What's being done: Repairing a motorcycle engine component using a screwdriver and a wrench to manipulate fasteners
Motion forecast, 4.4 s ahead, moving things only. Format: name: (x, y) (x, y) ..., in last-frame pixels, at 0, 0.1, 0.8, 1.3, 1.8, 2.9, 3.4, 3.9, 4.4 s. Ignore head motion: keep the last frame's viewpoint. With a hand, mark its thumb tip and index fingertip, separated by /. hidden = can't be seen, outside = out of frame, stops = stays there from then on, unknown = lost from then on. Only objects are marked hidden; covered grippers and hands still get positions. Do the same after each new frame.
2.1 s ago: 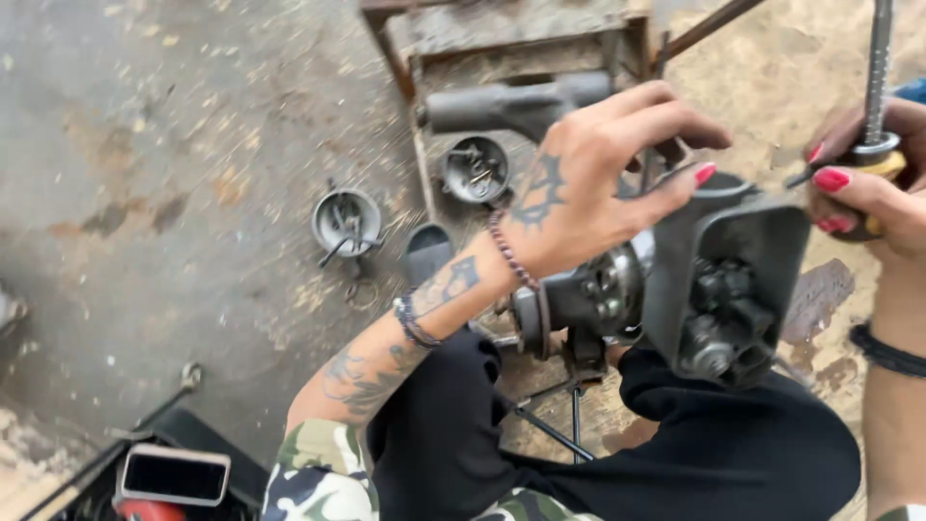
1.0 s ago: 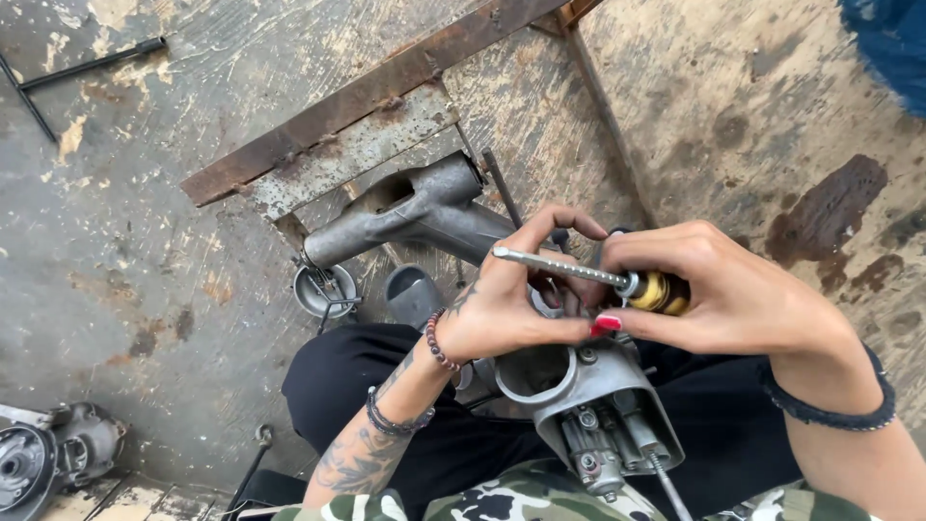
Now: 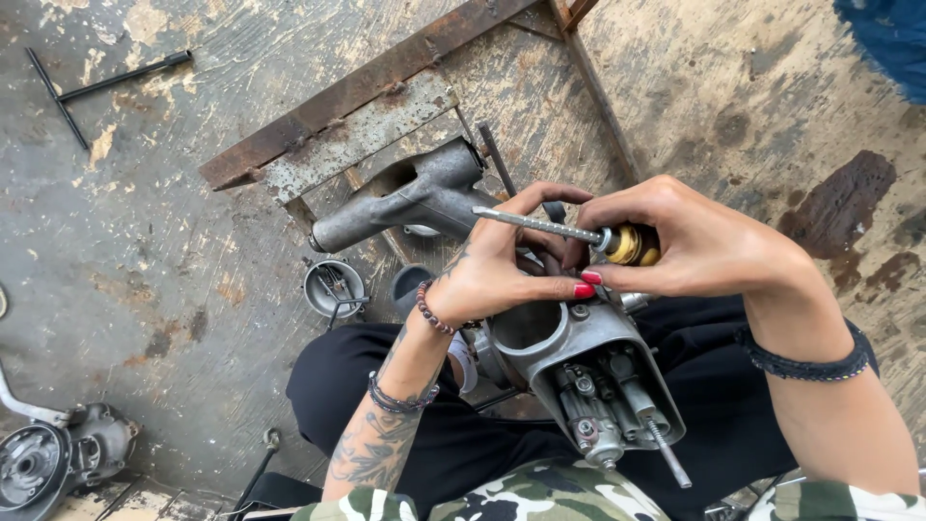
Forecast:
yellow-handled screwdriver: (579, 234) (575, 232) (577, 241) (585, 228) (578, 229) (637, 170) (635, 167) (637, 168) (644, 165)
left hand: (592, 289)/(587, 205) (591, 289)/(589, 205) (591, 294)/(582, 221) (595, 290)/(578, 222) (587, 288)/(567, 233) (595, 285)/(589, 272) (591, 286)/(596, 279) (585, 281)/(595, 279) (593, 278)/(585, 274)
right hand: (587, 273)/(573, 254) (588, 276)/(569, 246) (574, 286)/(572, 276) (576, 278)/(578, 265) (571, 282)/(582, 271) (618, 241)/(599, 205) (619, 233)/(599, 202) (622, 232)/(600, 199) (628, 234)/(607, 197)

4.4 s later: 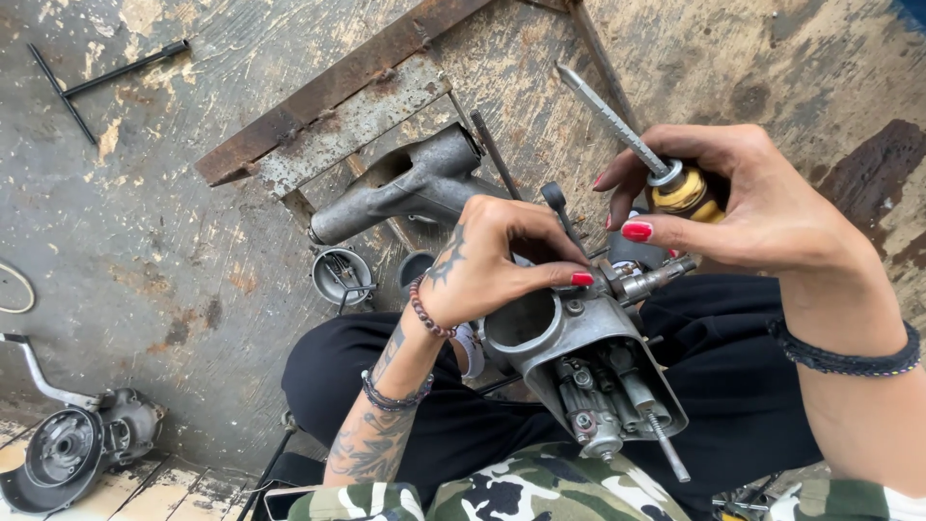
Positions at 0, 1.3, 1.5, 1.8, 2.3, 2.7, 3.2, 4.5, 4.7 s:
yellow-handled screwdriver: (644, 153) (665, 149) (660, 149) (655, 148) (650, 146) (644, 143) (521, 135) (341, 146) (340, 155)
left hand: (591, 273)/(583, 269) (593, 274)/(580, 269) (569, 280)/(595, 286) (602, 268)/(562, 263) (594, 292)/(603, 259) (592, 285)/(601, 278) (540, 196)/(520, 137) (342, 200)/(285, 177) (215, 276)/(171, 263)
right hand: (626, 227)/(605, 188) (647, 227)/(620, 184) (640, 229)/(616, 185) (637, 225)/(613, 185) (631, 222)/(610, 181) (632, 223)/(598, 169) (573, 238)/(525, 146) (580, 287)/(538, 255) (573, 291)/(557, 273)

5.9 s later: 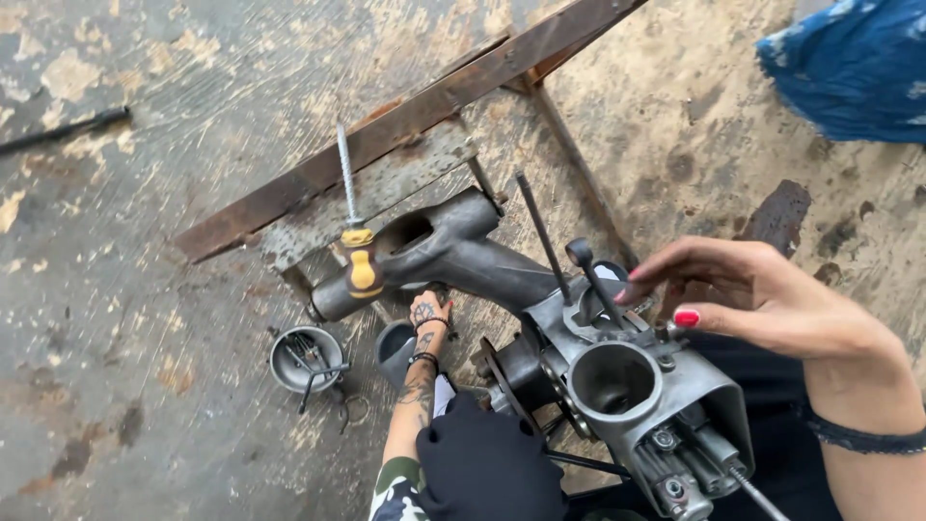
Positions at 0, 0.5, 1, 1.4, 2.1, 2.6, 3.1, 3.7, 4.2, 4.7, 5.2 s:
silver combination wrench: hidden hidden (437, 326) (378, 360) (864, 252) (794, 221) (750, 234) (788, 267) (743, 219) (808, 229) (784, 207)
left hand: (454, 302)/(434, 300) (456, 303)/(437, 303) (438, 327)/(431, 325) (379, 364)/(372, 362) (875, 254)/(870, 238) (744, 304)/(742, 266) (692, 299)/(698, 278) (693, 302)/(692, 286) (709, 227)/(707, 207) (723, 280)/(729, 266) (739, 285)/(729, 269)
right hand: (674, 318)/(640, 289) (669, 310)/(620, 263) (672, 312)/(645, 266) (667, 329)/(644, 274) (911, 306)/(828, 238) (848, 190)/(796, 195) (806, 183)/(764, 199) (811, 263)/(803, 255) (785, 228)/(740, 228) (840, 225)/(800, 210) (814, 178)/(777, 188)

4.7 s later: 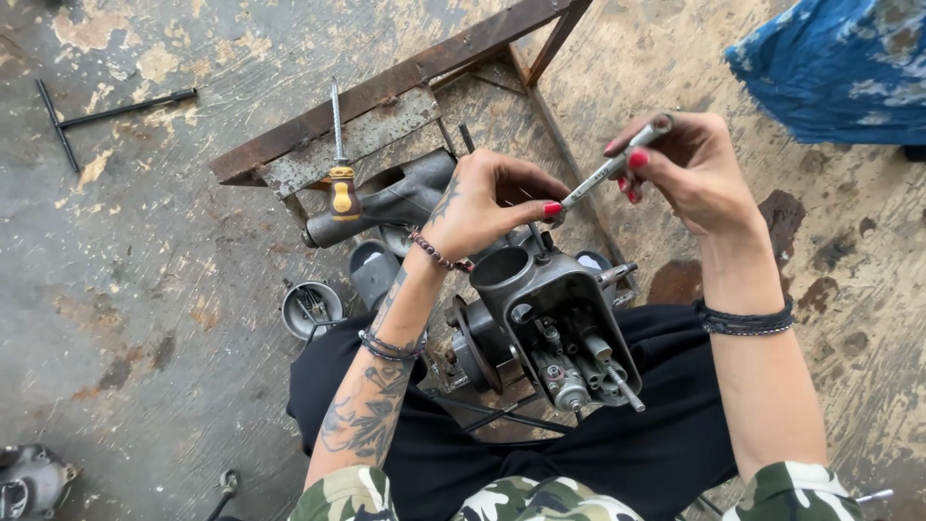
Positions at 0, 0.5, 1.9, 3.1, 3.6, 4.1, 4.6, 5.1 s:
silver combination wrench: (613, 165) (619, 158) (609, 182) (592, 172) (599, 187) (606, 229) (588, 178) (561, 262)
left hand: (564, 208)/(571, 199) (567, 208)/(571, 202) (559, 233)/(563, 216) (541, 199)/(550, 182) (540, 197)/(551, 184) (528, 203)/(537, 196) (533, 264)/(531, 233) (521, 289)/(520, 246)
right hand: (629, 160)/(612, 153) (633, 133)/(617, 144) (623, 152)/(617, 167) (611, 133)/(590, 162) (612, 156)/(600, 173) (619, 222)/(609, 226) (606, 142)/(587, 171) (541, 254)/(556, 250)

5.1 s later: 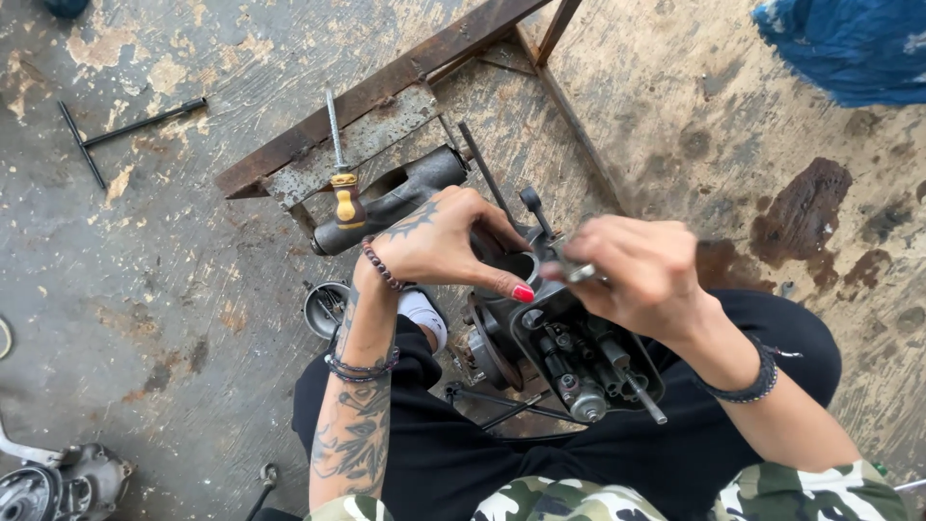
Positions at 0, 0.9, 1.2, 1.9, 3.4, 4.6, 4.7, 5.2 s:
silver combination wrench: (572, 271) (572, 190) (561, 196) (619, 204) (655, 173) (666, 171) (627, 165) (579, 193)
right hand: (549, 263)/(566, 257) (576, 145)/(567, 176) (556, 154)/(550, 180) (604, 194)/(594, 215) (653, 155)/(636, 170) (695, 143)/(662, 161) (653, 125)/(625, 155) (584, 154)/(572, 181)

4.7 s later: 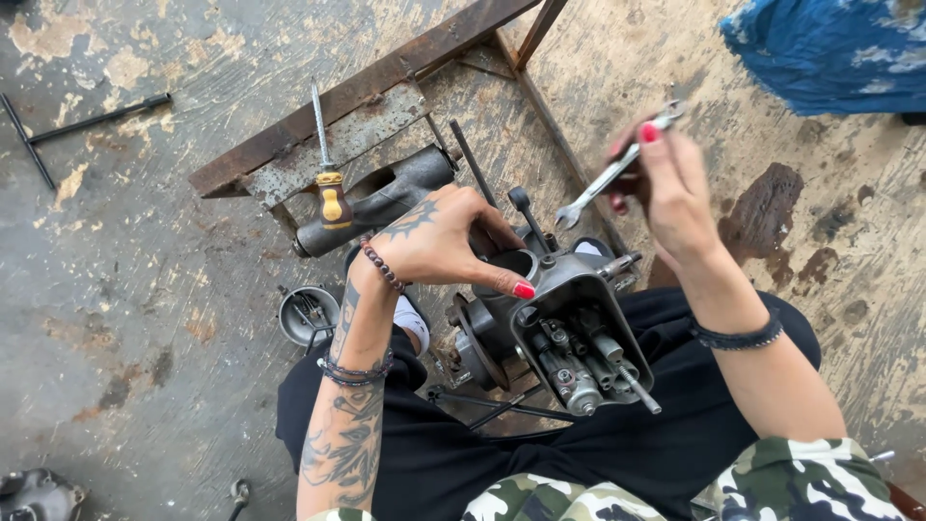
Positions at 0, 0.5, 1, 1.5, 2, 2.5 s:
silver combination wrench: (619, 165) (568, 193) (558, 193) (588, 209) (652, 159) (579, 182)
right hand: (644, 127)/(617, 155) (572, 156)/(561, 182) (558, 155)/(549, 182) (574, 209)/(571, 219) (688, 116)/(645, 148) (594, 137)/(574, 169)

